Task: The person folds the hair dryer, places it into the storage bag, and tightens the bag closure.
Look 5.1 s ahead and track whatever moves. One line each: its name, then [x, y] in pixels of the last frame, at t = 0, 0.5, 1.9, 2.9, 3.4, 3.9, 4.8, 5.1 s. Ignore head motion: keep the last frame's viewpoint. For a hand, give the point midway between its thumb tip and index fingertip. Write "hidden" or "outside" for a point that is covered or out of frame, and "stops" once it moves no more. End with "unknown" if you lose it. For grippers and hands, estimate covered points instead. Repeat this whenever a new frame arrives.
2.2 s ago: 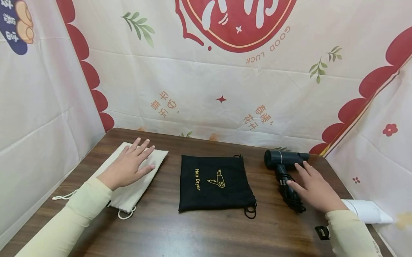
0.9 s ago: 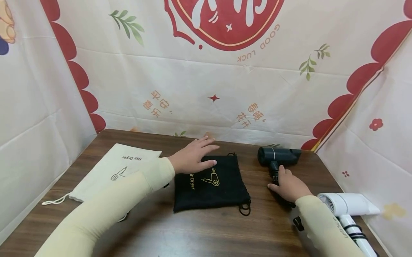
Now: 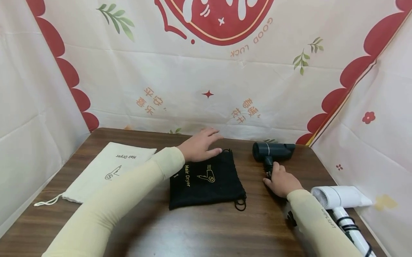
dark teal hair dryer: [272, 157] [272, 157] [260, 160] stops
left hand: [229, 145] [243, 144] [263, 159] stops
right hand: [277, 172] [277, 172] [270, 179] stops

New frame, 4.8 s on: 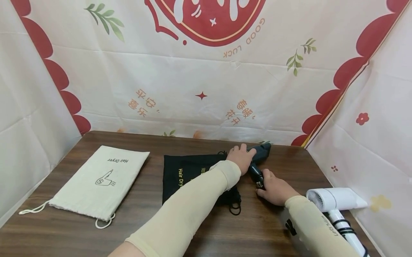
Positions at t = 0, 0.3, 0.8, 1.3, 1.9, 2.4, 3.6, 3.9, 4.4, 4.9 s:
dark teal hair dryer: [254, 161] [253, 161] [252, 157] [240, 149] [215, 150] [208, 154] [204, 155] stops
left hand: [258, 158] [257, 160] [256, 155] [245, 148] [223, 152] [215, 157] [212, 155] stops
right hand: [265, 183] [266, 183] [267, 175] [257, 169] [235, 170] [230, 173] [229, 172] [230, 170] [232, 168] [233, 165]

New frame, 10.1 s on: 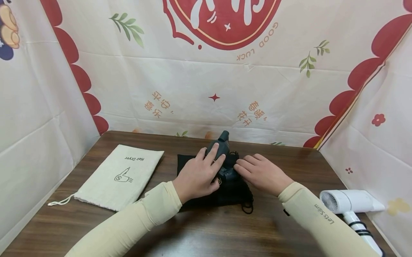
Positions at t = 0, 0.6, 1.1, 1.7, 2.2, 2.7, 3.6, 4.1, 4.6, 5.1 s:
dark teal hair dryer: [221, 158] [222, 157] [221, 159] [221, 159] [221, 159] [221, 160] [223, 167] [224, 170] stops
left hand: [229, 166] [228, 166] [227, 168] [227, 169] [225, 169] [225, 170] [225, 178] [226, 181] stops
right hand: [246, 171] [246, 171] [244, 173] [244, 173] [243, 173] [242, 174] [240, 176] [240, 179] [242, 180] [244, 180]

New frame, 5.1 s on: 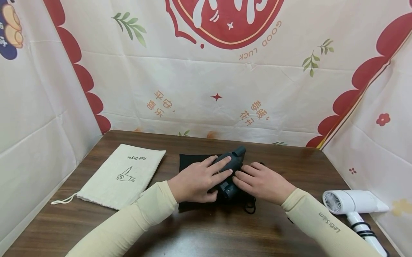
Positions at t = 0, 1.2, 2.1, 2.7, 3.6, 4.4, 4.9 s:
dark teal hair dryer: [229, 171] [238, 169] [244, 172] [252, 172] [274, 176] [280, 181] [279, 181]
left hand: [231, 180] [238, 176] [242, 177] [251, 175] [273, 174] [278, 178] [277, 176]
right hand: [247, 180] [253, 182] [256, 186] [264, 187] [285, 190] [285, 195] [278, 193]

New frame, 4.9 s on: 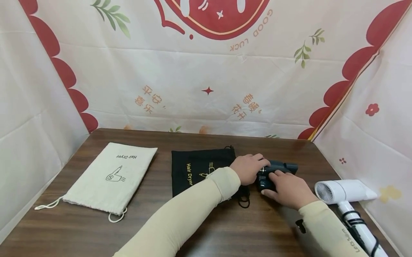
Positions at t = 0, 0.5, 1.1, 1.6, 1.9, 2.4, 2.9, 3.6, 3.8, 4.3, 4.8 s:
white drawstring storage bag: [111, 176] [111, 176] [111, 176] [111, 176] [114, 175] [114, 176] [118, 173] [120, 171] [120, 171] [127, 168] [137, 166]
left hand: [270, 169] [254, 170] [165, 166] [120, 176] [120, 193] [121, 193] [125, 190] [128, 187] [129, 186] [137, 182] [147, 181]

